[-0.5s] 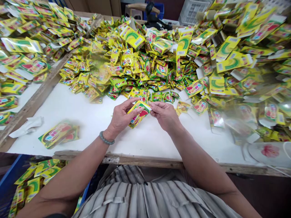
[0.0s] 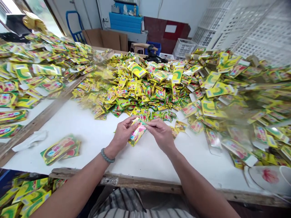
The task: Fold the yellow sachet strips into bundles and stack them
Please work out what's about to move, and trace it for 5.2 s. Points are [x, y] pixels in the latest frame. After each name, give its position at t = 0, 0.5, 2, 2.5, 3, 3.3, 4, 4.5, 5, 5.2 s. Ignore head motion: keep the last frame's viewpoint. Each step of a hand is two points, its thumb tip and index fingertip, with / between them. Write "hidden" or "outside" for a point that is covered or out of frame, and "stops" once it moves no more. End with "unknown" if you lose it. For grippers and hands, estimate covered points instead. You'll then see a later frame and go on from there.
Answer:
yellow-green printed carton: [137, 131] [137, 135] hidden hidden hidden [93, 142] stops
yellow-green printed carton: hidden hidden hidden hidden hidden hidden [146, 121] [135, 124] [142, 130] [140, 127]
bunch of green sachets: hidden hidden hidden hidden hidden hidden hidden [153, 125] [156, 117] [158, 117]
right hand: [146, 126]/[145, 123] [143, 128]/[142, 125] [169, 115]/[167, 115] [170, 115]/[167, 115] [186, 120]/[191, 120] [169, 122]/[168, 116] [155, 119]/[155, 114] [151, 127]/[153, 125] [158, 118]/[162, 118] [160, 118]/[164, 117]

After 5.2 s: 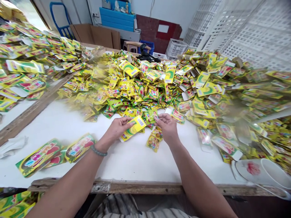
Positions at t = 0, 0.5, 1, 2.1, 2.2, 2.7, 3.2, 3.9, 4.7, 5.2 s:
yellow-green printed carton: [133, 128] [130, 125] [136, 120] [137, 132] [136, 132] [134, 130] [133, 133] [128, 126] [134, 133] [134, 136]
bunch of green sachets: [151, 117] [152, 117] [148, 121] [147, 120] [147, 120] [145, 121] [144, 123] hidden hidden hidden
left hand: [138, 123]/[136, 121] [131, 122]/[133, 115] [136, 120]/[137, 120] [144, 129]/[142, 121] [144, 128]/[141, 119] [143, 127]/[140, 117] [141, 128]/[140, 120] [135, 121]/[132, 113] [140, 130]/[139, 123] [142, 131]/[142, 125]
right hand: [153, 118]/[157, 117] [156, 120]/[158, 117] [148, 123]/[151, 122] [147, 121]/[151, 120] [149, 119]/[153, 120] [146, 122]/[149, 124] [146, 124]/[148, 124] [145, 121]/[143, 119] [145, 121]/[146, 121] [147, 125]/[146, 126]

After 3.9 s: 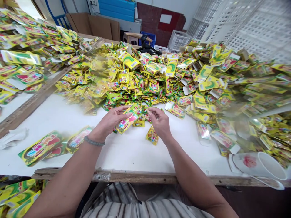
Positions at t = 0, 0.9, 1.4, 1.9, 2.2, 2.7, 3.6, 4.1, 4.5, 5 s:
yellow-green printed carton: [127, 119] [135, 126] [135, 128] [138, 127] [135, 125] [126, 129] [134, 123] [138, 124] [136, 124] [124, 127]
left hand: [135, 114]/[132, 107] [140, 123]/[139, 116] [142, 124]/[142, 118] [145, 127]/[145, 121] [144, 122]/[144, 117] [144, 125]/[145, 122] [143, 119]/[140, 113] [143, 117]/[138, 112] [142, 115]/[138, 111] [141, 111]/[141, 111]
right hand: [145, 114]/[143, 112] [145, 114]/[146, 115] [147, 118]/[146, 119] [144, 115]/[147, 115] [148, 113]/[146, 117] [144, 117]/[144, 119] [142, 118]/[142, 117] [143, 116]/[141, 115] [143, 119]/[138, 116] [141, 120]/[139, 113]

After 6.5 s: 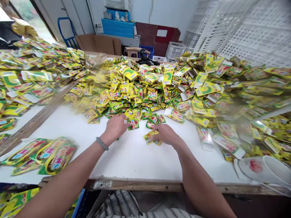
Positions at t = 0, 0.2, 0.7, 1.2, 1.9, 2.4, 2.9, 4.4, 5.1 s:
yellow-green printed carton: [175, 115] [175, 115] [175, 115] [175, 115] [175, 115] [176, 115] [168, 110] [140, 128] [143, 128]
small yellow sachet: [151, 136] [152, 128] [150, 122] [144, 130] [149, 124] hidden hidden hidden hidden
bunch of green and yellow sachets: [133, 125] [136, 124] [134, 128] [140, 133] [144, 129] [139, 126] [135, 123] hidden [155, 120]
left hand: [132, 122]/[125, 119] [136, 124]/[133, 119] [139, 126]/[133, 123] [142, 126]/[140, 128] [144, 130]/[140, 124] [141, 127]/[137, 120] [138, 124]/[131, 120] [141, 127]/[140, 123] [144, 126]/[141, 122]
right hand: [149, 138]/[154, 135] [149, 127]/[155, 130] [153, 122]/[154, 123] [149, 126]/[145, 128] [144, 128]/[143, 128] [175, 115]/[177, 115] [169, 112]/[169, 112] unknown

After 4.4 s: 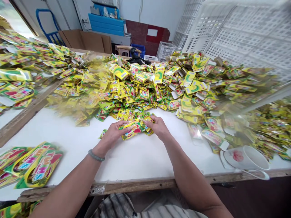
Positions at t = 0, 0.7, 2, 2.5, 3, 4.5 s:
left hand: [134, 128]/[132, 124] [136, 126]/[133, 123] [138, 127]/[134, 118] [134, 125]/[132, 117] [132, 123]/[127, 118] [133, 121]/[130, 117]

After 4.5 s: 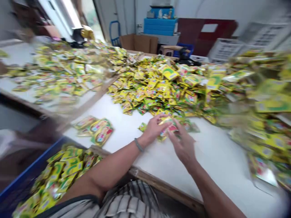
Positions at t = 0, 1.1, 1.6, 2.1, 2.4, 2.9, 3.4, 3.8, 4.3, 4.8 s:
yellow-green printed carton: [167, 128] [110, 130] [115, 131] [124, 129] [131, 130] [89, 143] hidden hidden hidden hidden
yellow-green printed carton: [85, 123] [85, 123] [85, 123] [85, 123] [85, 123] [85, 123] [93, 130] hidden hidden hidden
yellow-green printed carton: [86, 132] [86, 132] [86, 132] [95, 122] [102, 118] [20, 145] hidden hidden hidden hidden
left hand: [174, 123]/[169, 118] [104, 134]/[99, 126] [32, 168]/[26, 164] [107, 123]/[100, 121] [112, 121]/[104, 114] [50, 138]/[40, 126] [63, 171]/[67, 165] [70, 202]/[84, 191] [140, 155]/[140, 144] [156, 156]/[155, 144]
right hand: [166, 131]/[170, 118] [117, 139]/[109, 125] [115, 133]/[114, 125] [122, 133]/[125, 128] [131, 134]/[130, 123] [73, 153]/[91, 133] [94, 137]/[96, 125] [53, 169]/[52, 146] [205, 141]/[204, 135] [228, 128]/[234, 124]

